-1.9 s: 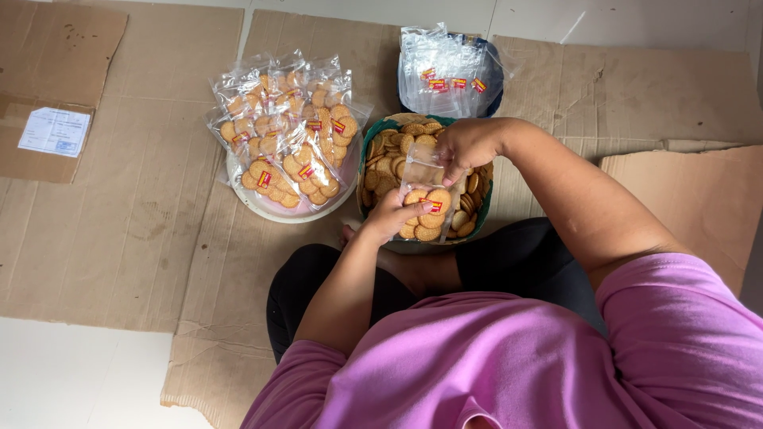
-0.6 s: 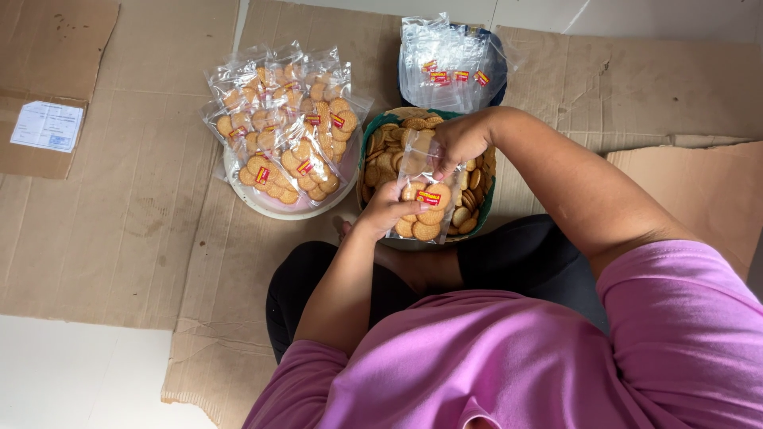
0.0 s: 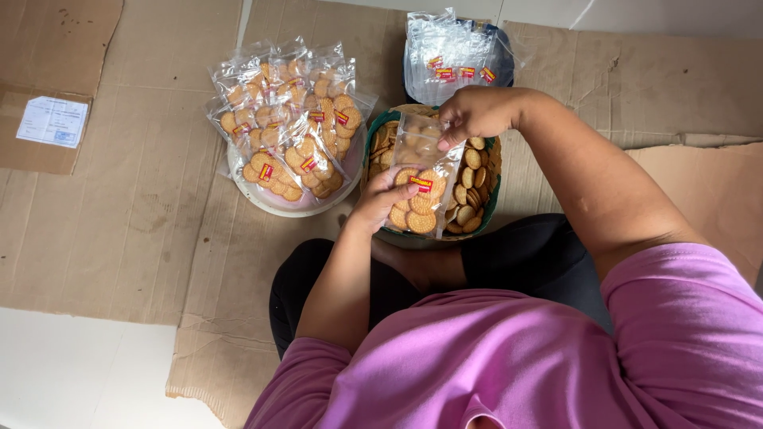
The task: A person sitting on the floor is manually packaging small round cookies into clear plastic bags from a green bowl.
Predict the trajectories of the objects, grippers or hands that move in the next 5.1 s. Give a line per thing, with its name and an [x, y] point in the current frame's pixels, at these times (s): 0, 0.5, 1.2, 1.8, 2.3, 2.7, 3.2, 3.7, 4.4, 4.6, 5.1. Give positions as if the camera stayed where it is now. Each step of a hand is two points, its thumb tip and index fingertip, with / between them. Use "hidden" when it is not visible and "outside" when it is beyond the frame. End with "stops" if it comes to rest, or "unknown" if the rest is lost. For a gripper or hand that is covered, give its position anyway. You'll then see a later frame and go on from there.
clear plastic bag of cookies: [420, 179] [425, 185] [415, 166] [412, 165] [403, 158] [403, 159] [403, 160] [422, 172] [425, 181] stops
small round cookie: hidden hidden hidden hidden hidden hidden [489, 118] [481, 102] [439, 143] [425, 150] [420, 171]
left hand: [418, 190]/[420, 168] [422, 199]/[423, 176] [418, 182]/[413, 158] [411, 181]/[410, 154] [403, 171]/[394, 147] [402, 168]/[395, 148] [403, 171]/[398, 152] [426, 192]/[422, 164] [427, 198]/[425, 169] [425, 194]/[422, 166] [431, 200]/[429, 175]
right hand: [444, 151]/[453, 143] [437, 177]/[433, 171] [431, 141]/[432, 131] [442, 131]/[433, 109] [468, 183]/[477, 179] [473, 180]/[484, 177] [501, 124]/[492, 114] [489, 102]/[490, 90] [443, 144]/[446, 131] [443, 161]/[437, 141] [428, 167]/[427, 156]

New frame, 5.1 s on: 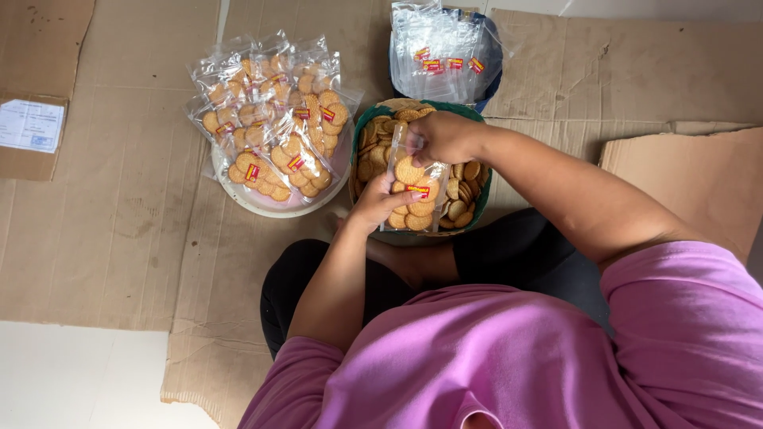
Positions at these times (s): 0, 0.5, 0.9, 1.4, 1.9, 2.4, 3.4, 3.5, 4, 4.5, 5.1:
clear plastic bag of cookies: [416, 182] [416, 181] [410, 180] [392, 175] [390, 170] [409, 186] stops
small round cookie: [409, 170] [409, 167] [398, 169] [378, 164] [375, 161] [398, 180] stops
small round cookie: hidden hidden hidden hidden hidden [437, 119] [426, 148] [426, 148] [429, 163] hidden hidden
left hand: [421, 200]/[418, 174] [421, 190]/[419, 171] [414, 183]/[413, 170] [391, 174]/[388, 156] [393, 167]/[386, 150] [408, 196]/[411, 172] [409, 197]/[415, 170] [409, 197]/[416, 172] [417, 200]/[415, 176] [415, 203]/[415, 181] [417, 197]/[414, 171]
right hand: [416, 167]/[415, 155] [414, 156]/[417, 149] [409, 160]/[403, 153] [408, 115]/[403, 101] [444, 194]/[454, 169] [444, 121]/[450, 105] [444, 152]/[435, 142] [444, 151]/[437, 143] [431, 168]/[424, 161] [425, 177]/[429, 170] [439, 173]/[445, 173]

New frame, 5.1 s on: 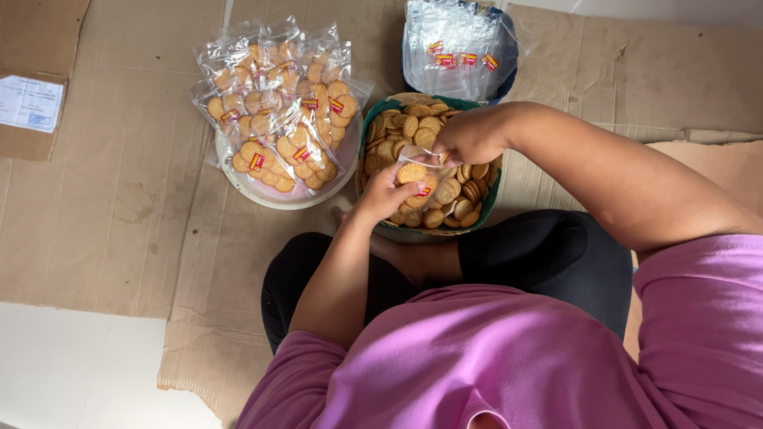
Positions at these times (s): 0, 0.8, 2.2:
right hand: [452, 167]/[457, 168] [459, 143]/[446, 150] [420, 141]/[427, 157]

